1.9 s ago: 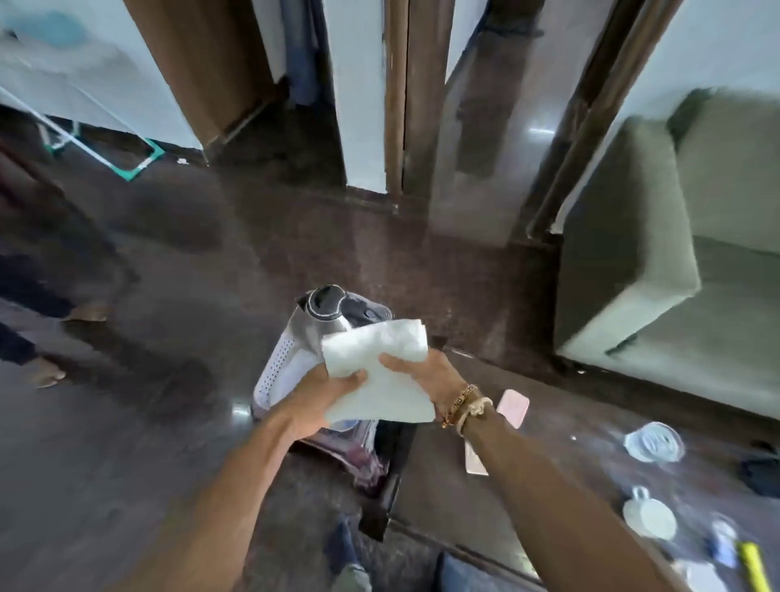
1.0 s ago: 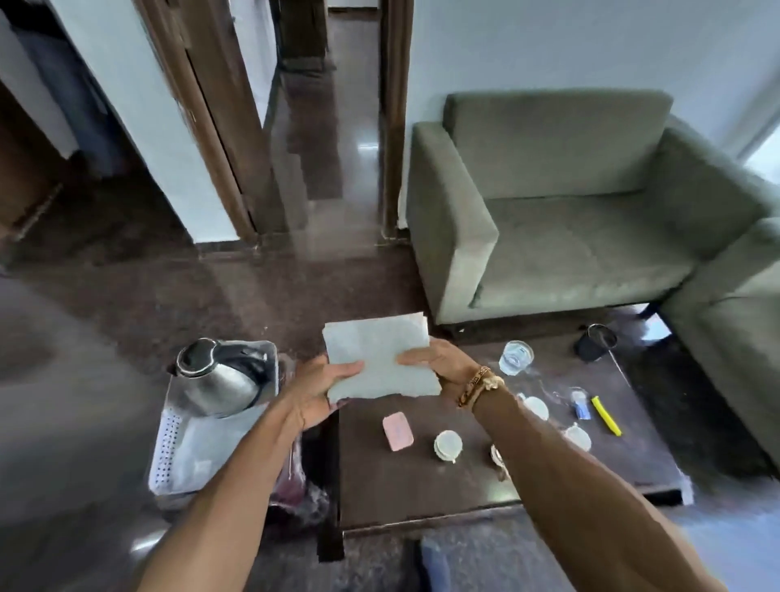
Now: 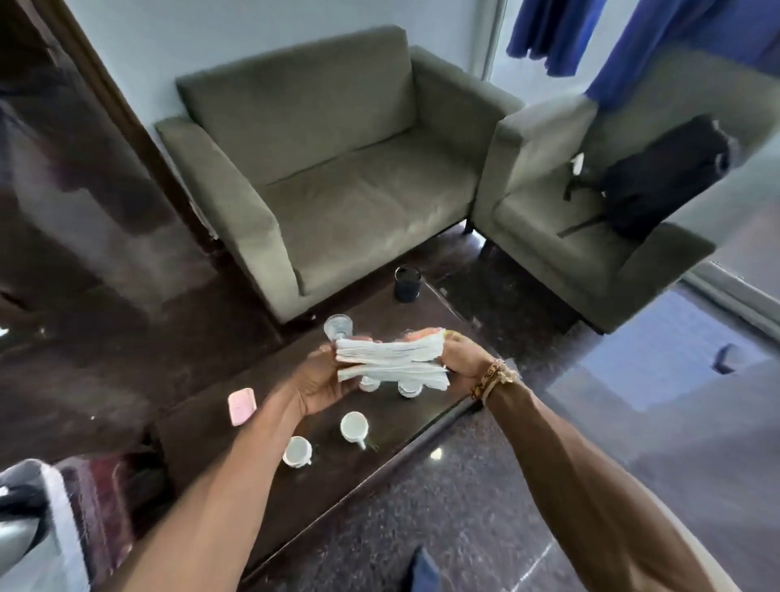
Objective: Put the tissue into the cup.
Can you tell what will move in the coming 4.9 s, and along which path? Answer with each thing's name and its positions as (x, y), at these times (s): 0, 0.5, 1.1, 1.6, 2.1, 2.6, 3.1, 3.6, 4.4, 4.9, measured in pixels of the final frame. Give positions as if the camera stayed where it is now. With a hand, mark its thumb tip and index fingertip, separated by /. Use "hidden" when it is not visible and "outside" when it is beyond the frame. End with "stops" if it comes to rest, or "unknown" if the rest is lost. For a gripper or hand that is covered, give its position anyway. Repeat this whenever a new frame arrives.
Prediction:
stack of white tissues: (391, 361) (408, 326) (403, 271) (428, 253) (450, 235) (435, 247) (420, 251) (415, 260) (411, 265) (410, 267)
left hand: (359, 353)/(371, 345) (384, 306)/(388, 309) (388, 280)/(382, 279) (423, 267)/(402, 269) (440, 256)/(437, 248) (430, 265)/(426, 250) (419, 268)/(414, 257) (418, 275)/(410, 266) (406, 260)/(403, 260) (405, 267)/(405, 267)
right hand: (416, 357)/(403, 351) (435, 329)/(424, 319) (416, 273)/(417, 254) (430, 250)/(432, 255) (445, 240)/(447, 241) (430, 255)/(429, 258) (417, 257)/(414, 262) (413, 265)/(412, 272) (421, 258)/(417, 270) (421, 264)/(421, 273)

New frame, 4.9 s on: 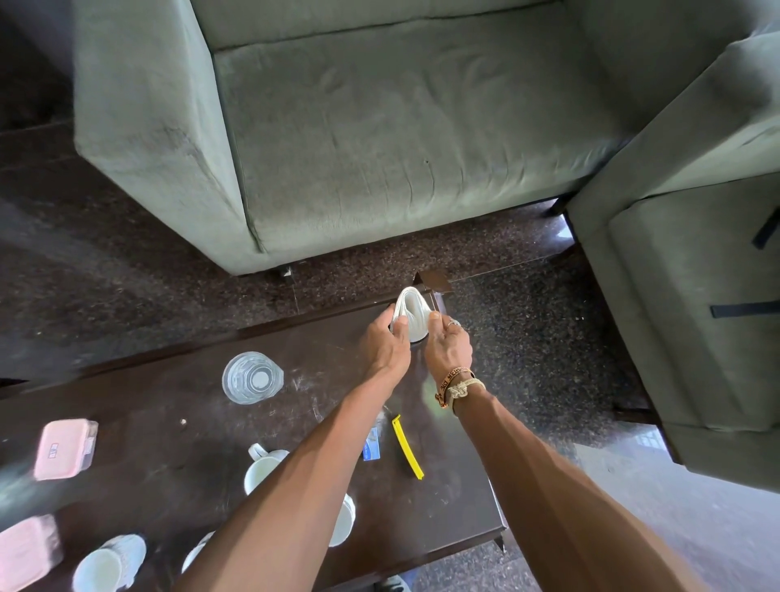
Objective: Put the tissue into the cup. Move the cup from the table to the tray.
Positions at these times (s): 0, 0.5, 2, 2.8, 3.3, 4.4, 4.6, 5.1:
left hand: (402, 317)/(404, 309) (392, 321)/(386, 297) (112, 494)/(118, 407) outside outside outside outside outside
right hand: (437, 316)/(427, 339) (449, 308)/(435, 323) (471, 430)/(470, 375) outside outside outside outside outside

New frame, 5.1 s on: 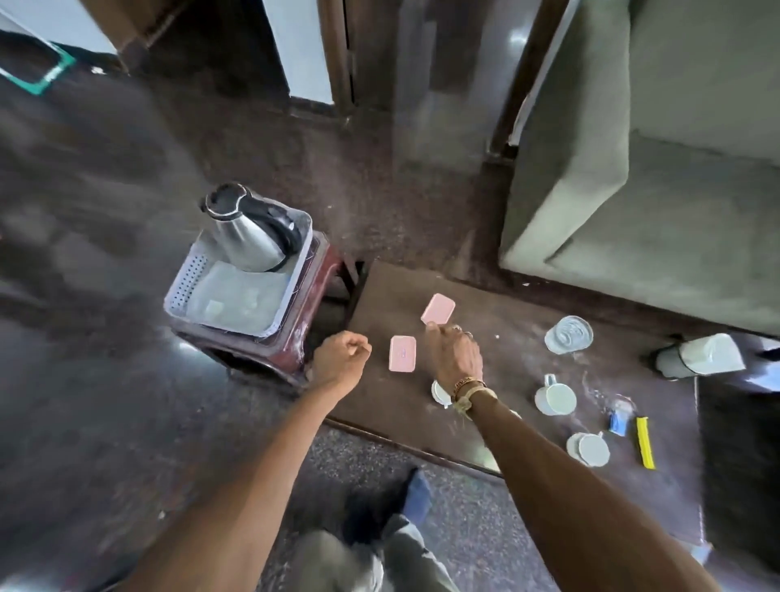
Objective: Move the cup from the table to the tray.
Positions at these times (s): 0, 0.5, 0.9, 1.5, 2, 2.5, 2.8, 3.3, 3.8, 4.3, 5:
white mug: (441, 393) (441, 393) (441, 393) (441, 393) (450, 388) (406, 338) (309, 314) (189, 294) (195, 282) (193, 291) (187, 291)
white mug: (502, 424) (502, 424) (502, 424) (496, 420) (494, 410) (442, 338) (353, 294) (230, 284) (211, 275) (207, 278) (187, 271)
left hand: (366, 347)/(368, 346) (408, 370)/(401, 353) (437, 401)/(455, 362) (441, 401)/(464, 377) (441, 393)/(457, 379) (409, 353)/(407, 319) (317, 334)/(303, 298) (206, 305)/(183, 280) (199, 288)/(190, 274) (202, 298)/(190, 282) (204, 299)/(187, 282)
right hand: (436, 331)/(432, 335) (472, 355)/(471, 360) (488, 420)/(509, 403) (484, 430)/(503, 405) (495, 422)/(498, 398) (436, 355)/(446, 324) (350, 316)/(360, 277) (239, 302)/(241, 264) (224, 290)/(221, 262) (224, 290)/(221, 270) (210, 282)/(204, 261)

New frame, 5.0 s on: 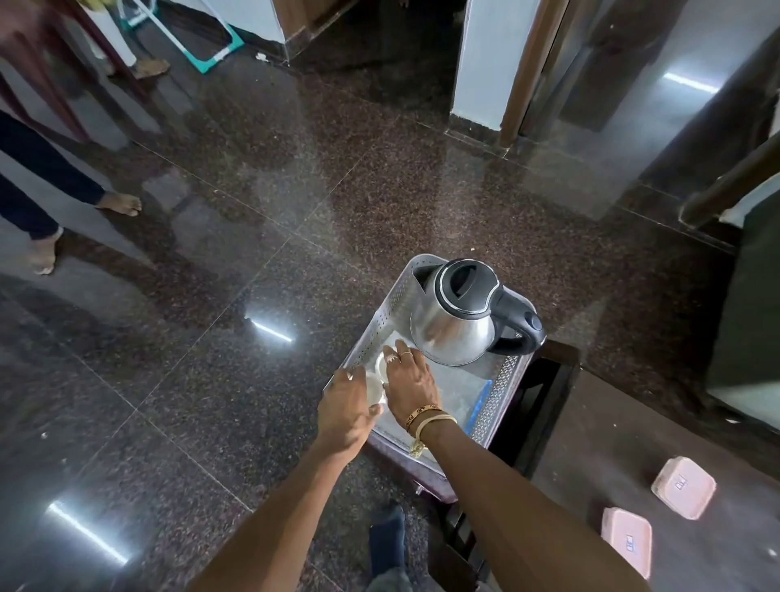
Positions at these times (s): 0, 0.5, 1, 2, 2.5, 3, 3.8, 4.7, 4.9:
white mug: outside outside outside outside outside outside outside (730, 572) (572, 506)
left hand: (384, 399)/(363, 365) (387, 400)/(358, 365) (412, 384)/(409, 343) outside outside outside outside outside/(745, 562) (581, 550)/(587, 509)
right hand: (393, 373)/(389, 340) (391, 373)/(380, 337) (446, 387)/(432, 343) outside outside outside outside outside/(760, 543) (576, 556)/(593, 477)

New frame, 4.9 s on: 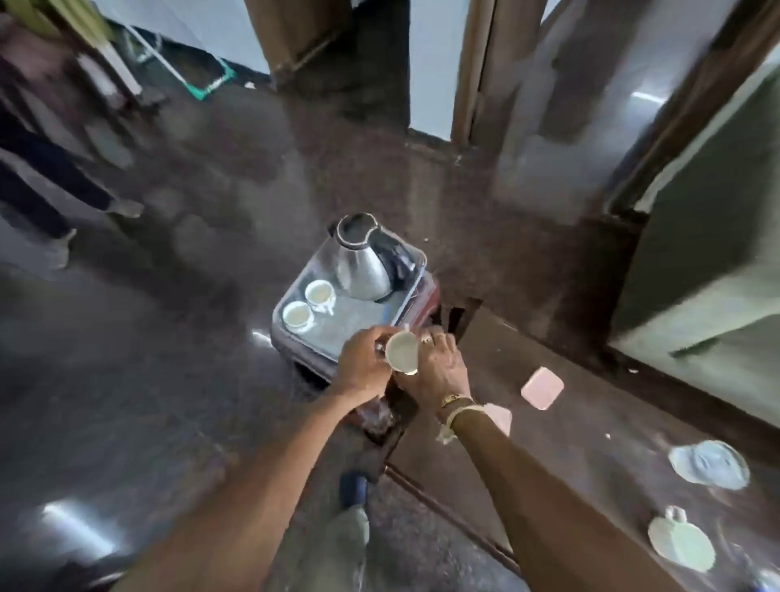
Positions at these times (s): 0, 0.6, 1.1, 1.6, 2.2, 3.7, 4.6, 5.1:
white mug: (402, 352) (345, 311) stops
white mug: (681, 541) (681, 541) (681, 541) (681, 541) (681, 541) (671, 535) (505, 400) (348, 337)
left hand: (397, 368)/(400, 342) (343, 323)/(343, 302) (345, 320)/(345, 294) (377, 295)/(376, 284) (620, 476)/(625, 454) (667, 530)/(670, 518) (492, 411)/(508, 398) (325, 336)/(337, 330)
right hand: (394, 372)/(415, 332) (339, 324)/(352, 301) (355, 324)/(358, 303) (401, 314)/(406, 291) (660, 506)/(691, 483) (663, 538)/(702, 535) (492, 426)/(521, 380) (333, 358)/(352, 319)

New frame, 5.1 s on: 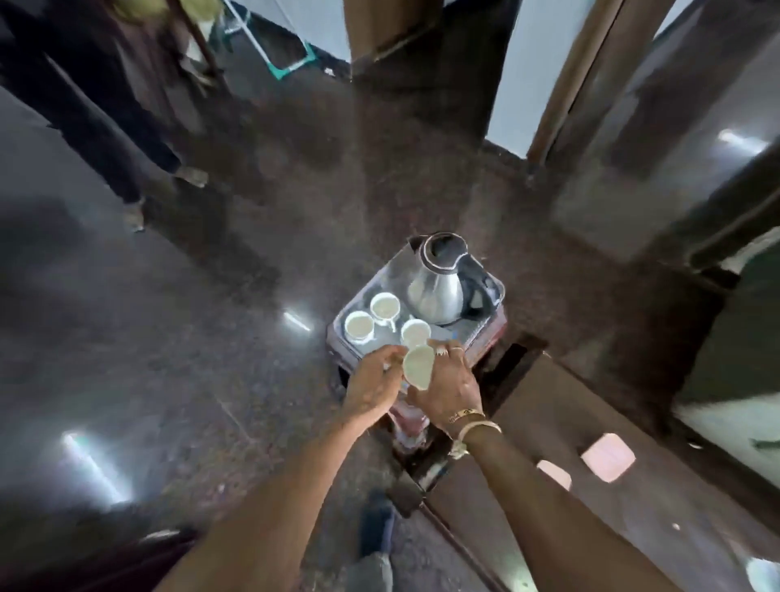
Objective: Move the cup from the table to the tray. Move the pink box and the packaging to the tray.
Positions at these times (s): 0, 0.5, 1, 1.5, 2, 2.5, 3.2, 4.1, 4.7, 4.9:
white mug: (418, 366) (390, 353) (391, 358) (390, 352) stops
left hand: (402, 366)/(413, 360) (368, 348)/(372, 350) (376, 348)/(377, 348) (383, 350)/(376, 345) (490, 434)/(501, 419) outside outside (568, 493)/(550, 449) (570, 456)/(563, 434) (591, 456)/(593, 441)
right hand: (405, 390)/(428, 349) (378, 361)/(391, 333) (381, 369)/(398, 343) (396, 361)/(398, 335) (519, 481)/(538, 454) outside outside (597, 469)/(614, 460) (615, 454)/(636, 459) (623, 466)/(618, 464)

